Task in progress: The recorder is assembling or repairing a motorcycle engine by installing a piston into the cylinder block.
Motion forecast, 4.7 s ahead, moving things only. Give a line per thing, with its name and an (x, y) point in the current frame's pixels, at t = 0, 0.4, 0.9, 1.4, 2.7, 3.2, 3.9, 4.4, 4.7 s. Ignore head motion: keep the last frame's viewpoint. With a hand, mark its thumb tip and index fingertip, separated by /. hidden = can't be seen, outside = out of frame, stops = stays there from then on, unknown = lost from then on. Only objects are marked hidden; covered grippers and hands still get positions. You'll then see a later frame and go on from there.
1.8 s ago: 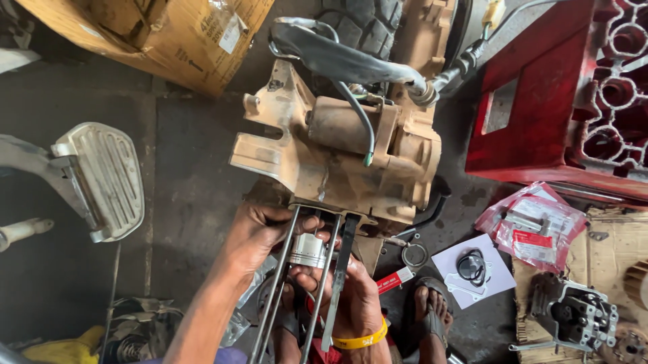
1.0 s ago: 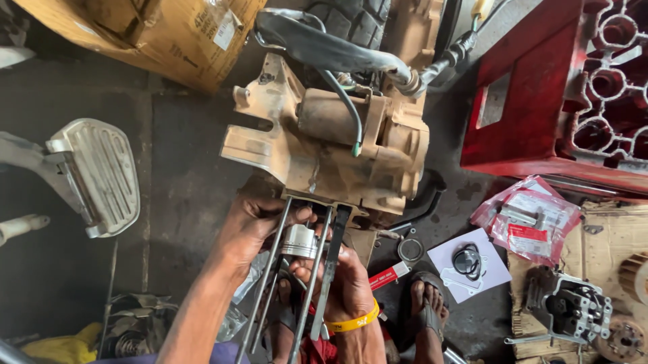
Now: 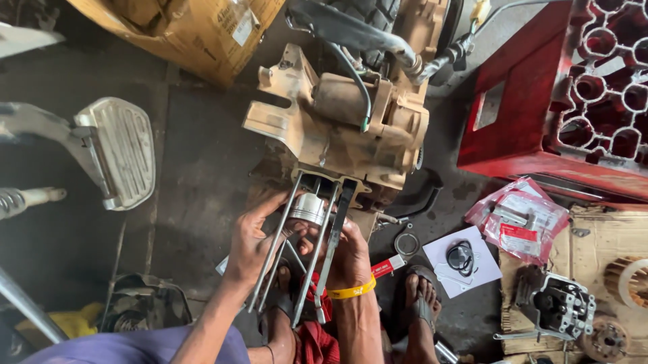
silver piston: (308, 209) (308, 210) (304, 209) (308, 209) (310, 211) (309, 207) (304, 214) (301, 214) (306, 226)
left hand: (295, 226)/(297, 193) (306, 224)/(302, 197) (303, 224)/(299, 194) (303, 224)/(299, 195) (302, 224)/(305, 196) (271, 199)/(276, 196) (300, 225)/(281, 165) (277, 224)/(285, 162) (278, 216)/(285, 161)
right hand: (344, 220)/(322, 207) (345, 223)/(323, 205) (342, 221)/(321, 207) (327, 226)/(316, 203) (384, 224)/(378, 213) (392, 218)/(386, 209) (381, 236)/(375, 223) (380, 232)/(374, 220) (377, 229)/(371, 217)

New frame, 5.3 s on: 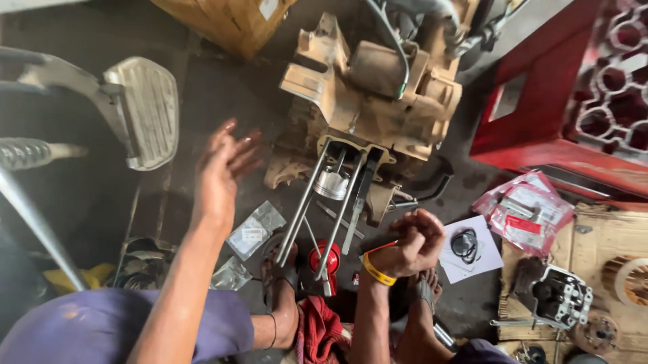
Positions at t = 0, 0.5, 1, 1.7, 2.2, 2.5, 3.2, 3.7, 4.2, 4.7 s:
silver piston: (331, 185) (331, 185) (331, 185) (331, 185) (331, 185) (331, 185) (331, 185) (331, 185) (353, 185) (352, 192)
red and cream knitted rag: (322, 330) (339, 359) (343, 363) outside outside outside outside (334, 363) stops
left hand: (235, 142)/(237, 122) outside/(130, 243) unknown
right hand: (415, 229)/(421, 211) (358, 295)/(369, 290) (345, 320)/(353, 310) outside (405, 335)/(403, 308) (376, 340)/(369, 329) (342, 355)/(345, 333) (339, 355)/(342, 327) (335, 360)/(341, 324) (342, 359)/(348, 324)

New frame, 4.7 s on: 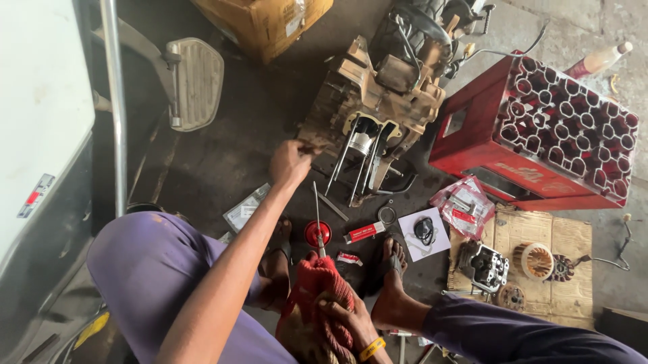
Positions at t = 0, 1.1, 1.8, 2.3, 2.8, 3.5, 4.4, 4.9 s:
silver piston: (360, 143) (360, 143) (373, 134) (387, 131) (389, 131) (375, 136) (406, 134) (405, 133)
red and cream knitted rag: (317, 311) (300, 305) stops
left hand: (317, 150)/(312, 150) (309, 166)/(317, 138) (335, 148)/(335, 127) (336, 144)/(332, 127) (332, 148)/(329, 131) (329, 148)/(329, 129) (340, 149)/(337, 134) (335, 151)/(335, 134)
right hand: (325, 302)/(326, 280) (334, 265)/(334, 262) (353, 148)/(365, 143) (366, 169)/(369, 145) (366, 168)/(366, 143) (388, 172)/(387, 152) (362, 175)/(365, 148) (356, 176)/(362, 148)

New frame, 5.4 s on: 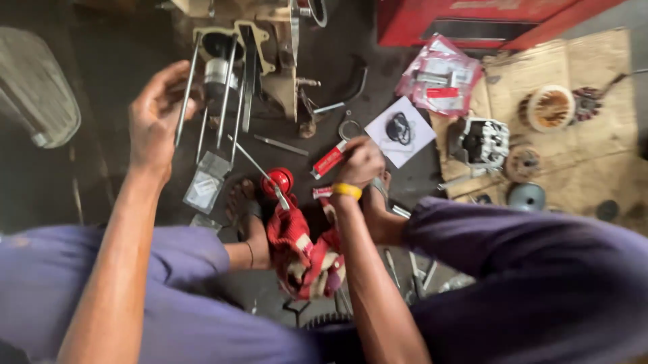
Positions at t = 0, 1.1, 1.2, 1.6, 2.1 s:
silver piston: (219, 75) hidden hidden (242, 91) (242, 91)
red and cream knitted rag: (306, 253) (316, 234) (341, 288) (339, 312) (323, 353)
left hand: (198, 104)/(191, 64) outside/(359, 354) outside/(365, 352) outside/(301, 318) unknown
right hand: (366, 143)/(354, 143) outside outside/(381, 357) outside outside

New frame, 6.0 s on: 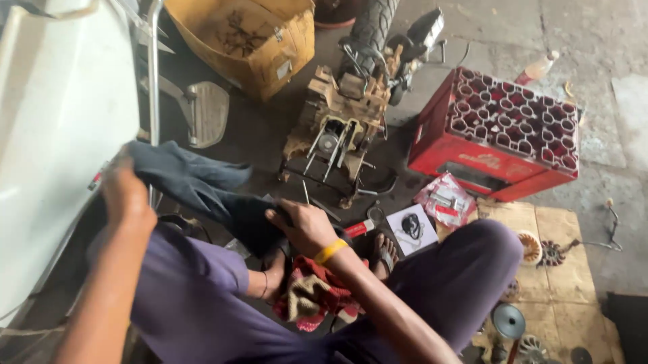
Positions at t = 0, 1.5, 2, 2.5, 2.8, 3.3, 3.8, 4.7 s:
red and cream knitted rag: (316, 293) (314, 209) (414, 241) (400, 258) (311, 299) (294, 326) stops
red-tipped mallet with black handle: hidden hidden hidden hidden hidden hidden (381, 353) (521, 267)
right hand: (266, 213)/(269, 201) (378, 250)/(361, 239) (411, 271)/(432, 247) (418, 282)/(405, 261) (447, 276)/(440, 249) (402, 256)/(399, 240) outside (496, 332)/(508, 326)

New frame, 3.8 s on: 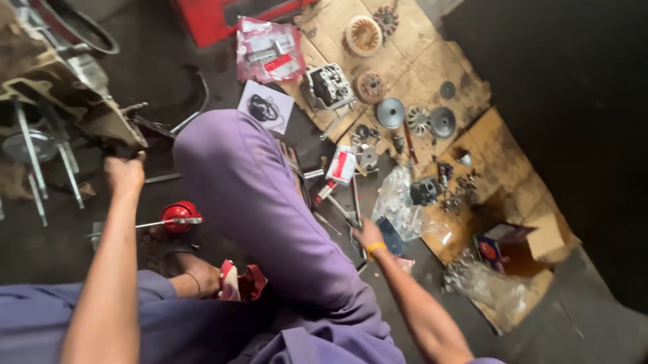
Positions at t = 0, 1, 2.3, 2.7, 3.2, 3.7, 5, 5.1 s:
dark teal wiping cloth: hidden hidden hidden outside (272, 183) (158, 259) (247, 237) (237, 225)
red-tipped mallet with black handle: (339, 207) (343, 128) hidden (52, 254) (201, 301) (205, 227) (237, 255) (247, 235)
left hand: (138, 157)/(128, 161) (432, 165)/(417, 99) unknown
right hand: (353, 225)/(359, 215) (375, 229)/(386, 197) outside outside (241, 120)/(234, 141) (143, 262)/(141, 231) (226, 222)/(240, 211) (217, 202)/(240, 197)

